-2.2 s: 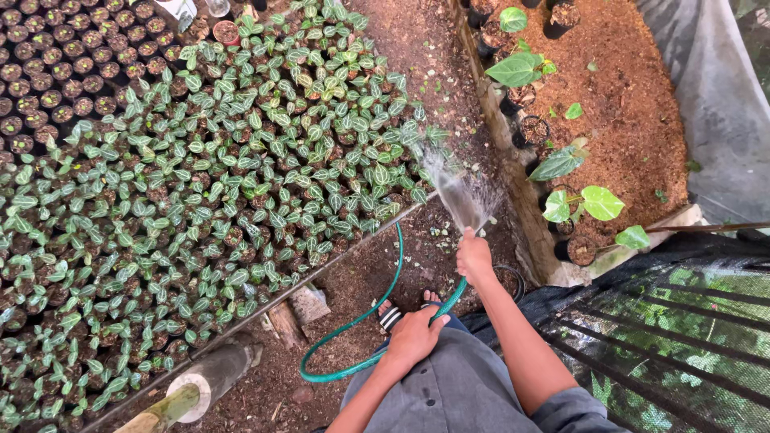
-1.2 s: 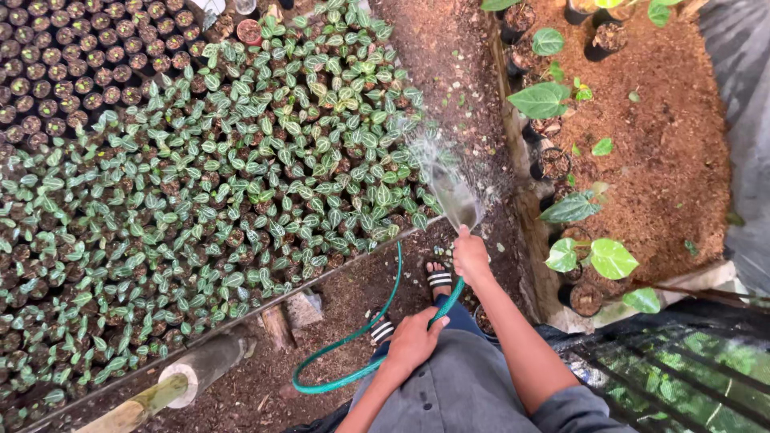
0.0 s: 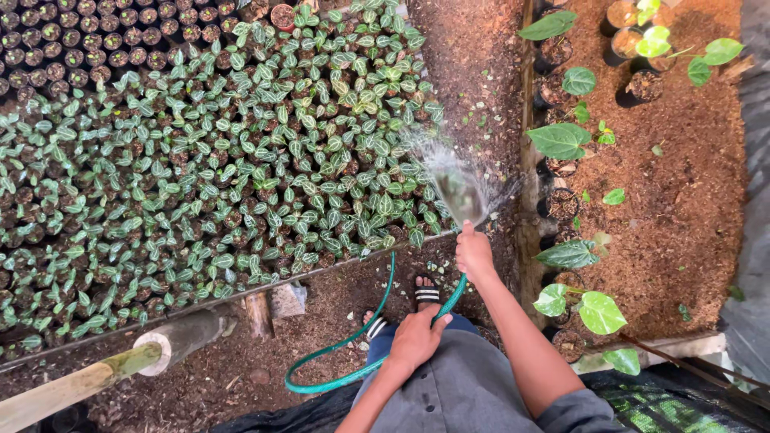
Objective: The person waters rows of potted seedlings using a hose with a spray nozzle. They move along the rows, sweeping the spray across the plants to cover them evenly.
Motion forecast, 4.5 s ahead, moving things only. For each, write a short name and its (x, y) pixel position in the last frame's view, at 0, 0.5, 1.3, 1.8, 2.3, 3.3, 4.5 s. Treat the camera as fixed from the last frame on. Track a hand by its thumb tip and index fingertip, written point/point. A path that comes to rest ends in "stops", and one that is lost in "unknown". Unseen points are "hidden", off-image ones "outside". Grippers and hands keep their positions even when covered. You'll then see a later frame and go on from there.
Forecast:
green garden hose: (337, 384) (327, 364) (339, 333) (353, 318) (361, 296) (366, 265) (365, 232)
left hand: (448, 318)/(442, 312) (437, 307)/(434, 301) (443, 270)/(440, 266) (457, 244)/(449, 245) (463, 217)/(454, 220) (464, 170)/(461, 137) (458, 134)/(457, 100)
right hand: (467, 220)/(461, 244) (466, 210)/(460, 233) (472, 175)/(464, 198) (474, 151)/(468, 174) (474, 128)/(469, 152) (467, 88)/(461, 114) (463, 47)/(459, 74)

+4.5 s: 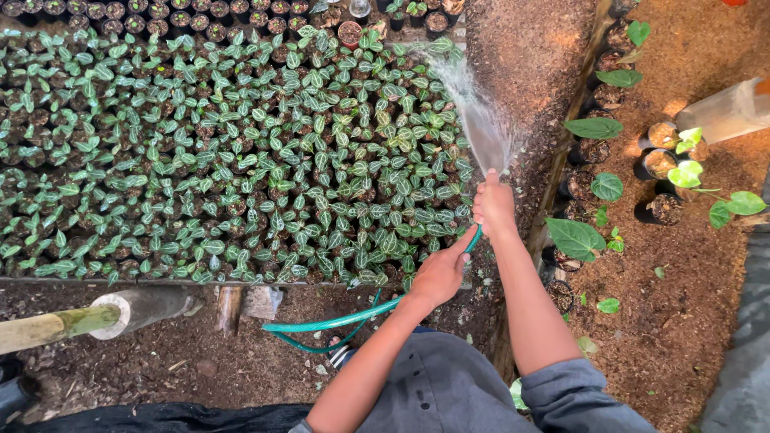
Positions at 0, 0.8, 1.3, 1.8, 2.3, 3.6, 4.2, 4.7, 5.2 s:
green garden hose: (340, 321) (341, 320) (341, 320) (328, 343) (336, 353) (335, 353) (338, 356) (335, 368) (333, 370)
left hand: (465, 258)/(474, 225) (465, 257)/(474, 224) (465, 259)/(474, 225) (434, 289)/(442, 258) (437, 302)/(448, 270) (467, 293)/(476, 258) (467, 295)/(476, 261) (464, 310)/(473, 277) (462, 314)/(471, 280)
right hand: (494, 169)/(483, 191) (494, 168)/(484, 191) (494, 169)/(484, 190) (456, 204)/(449, 218) (463, 211)/(448, 234) (497, 198)/(488, 221) (495, 205)/(489, 227) (490, 221)/(485, 243) (490, 224)/(483, 246)

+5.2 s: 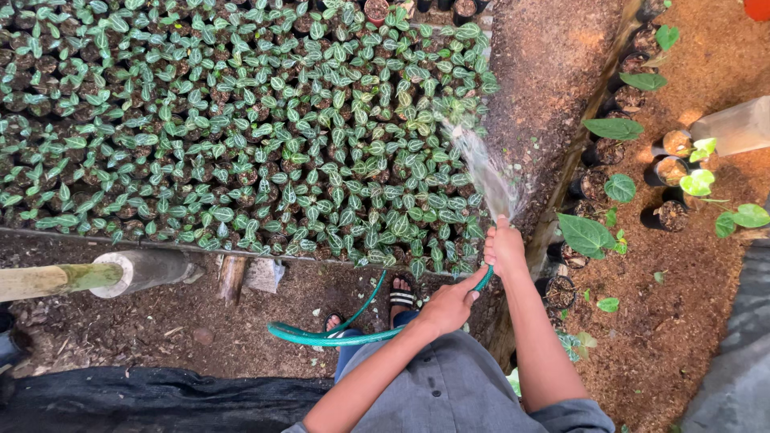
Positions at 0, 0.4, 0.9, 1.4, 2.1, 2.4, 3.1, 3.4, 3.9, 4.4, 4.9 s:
green garden hose: (344, 342) (340, 348) (326, 360) (310, 373) (294, 391) (293, 395) (295, 404) (294, 407) (284, 414) (278, 421) (278, 424)
left hand: (475, 296)/(486, 264) (474, 307)/(486, 275) (464, 325)/(477, 293) (447, 346)/(462, 314) (431, 369)/(448, 338) (429, 376)/(447, 347) (430, 386)/(448, 356) (424, 393)/(442, 364) (416, 404)/(435, 375) (411, 413)/(430, 384) (410, 419)/(431, 390)
right hand: (503, 215)/(495, 235) (506, 226)/(497, 246) (501, 244)/(490, 263) (491, 263)/(479, 281) (480, 285)/(468, 304) (479, 292)/(466, 311) (480, 303)/(468, 321) (474, 311)/(462, 328) (465, 322)/(455, 341) (460, 331)/(448, 348) (457, 337)/(445, 355)

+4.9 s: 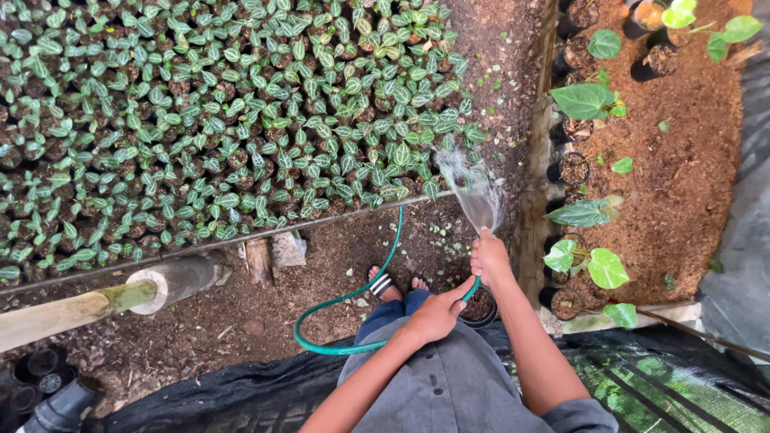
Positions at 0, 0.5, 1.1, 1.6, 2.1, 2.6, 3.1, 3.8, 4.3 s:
green garden hose: (344, 351) (348, 354) (338, 364) (297, 354) (269, 354) (264, 356) (260, 361) stops
left hand: (464, 306)/(475, 276) (466, 317)/(479, 292) (458, 318)/(472, 296) (418, 338)/(435, 313) (378, 346)/(399, 321) (371, 347)/(391, 322) (366, 343)/(385, 314) (365, 339)/(383, 310) (366, 335)/(384, 305)
right hand: (485, 227)/(479, 247) (488, 238)/(481, 258) (478, 245)/(473, 264) (459, 265)/(451, 283) (431, 270)/(421, 289) (425, 270)/(414, 289) (416, 260)/(404, 279) (413, 255)/(401, 273) (415, 248)/(402, 269)

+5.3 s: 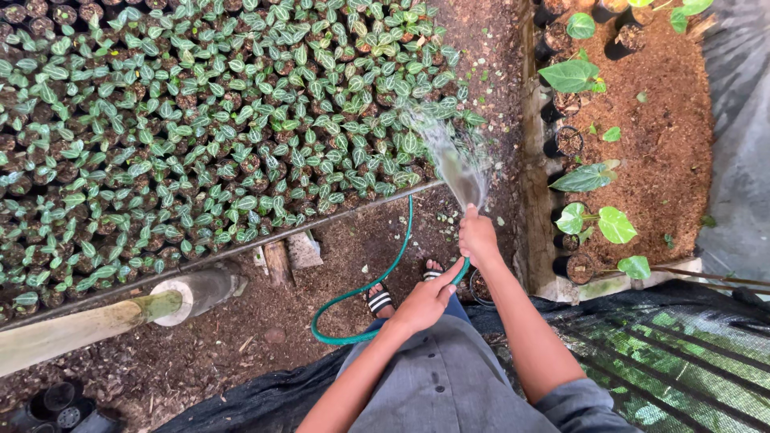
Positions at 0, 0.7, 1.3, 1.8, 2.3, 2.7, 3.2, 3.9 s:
green garden hose: (344, 340) (369, 309) (391, 287) (399, 271) (403, 260) (404, 245) (401, 234) (393, 218)
left hand: (451, 290)/(461, 257) (475, 247)/(483, 218) (494, 216)/(500, 188) (500, 199)/(504, 170) (500, 185)/(502, 157) (499, 167)/(503, 137) (494, 149)/(496, 119) (486, 133)/(488, 103)
right hand: (472, 205)/(463, 227) (482, 175)/(476, 195) (490, 149)/(486, 170) (494, 132)/(491, 152) (494, 117)/(494, 138) (490, 100)/(490, 121) (484, 82)/(481, 105) (480, 63)/(477, 86)

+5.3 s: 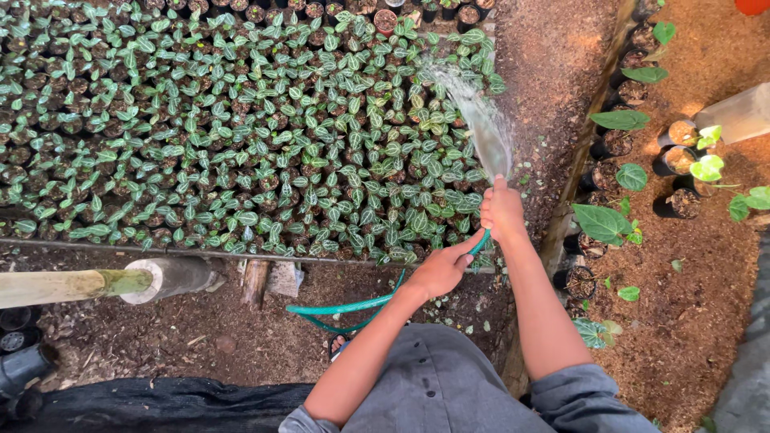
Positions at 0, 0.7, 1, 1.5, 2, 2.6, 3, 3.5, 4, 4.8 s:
green garden hose: (349, 308) (354, 291) (355, 289) (352, 291) (352, 293) (351, 297) stops
left hand: (469, 259)/(483, 230) (478, 244)/(492, 212) (479, 240)/(493, 210) (472, 236)/(484, 206) (470, 238)/(481, 207) (468, 242)/(479, 211) (468, 240)/(479, 209) (469, 243)/(480, 212) stops
right hand: (500, 174)/(492, 197) (514, 154)/(504, 178) (515, 150)/(507, 174) (504, 143)/(497, 168) (499, 147)/(492, 171) (495, 152)/(488, 176) (495, 150)/(488, 174) (496, 155)/(489, 178) stops

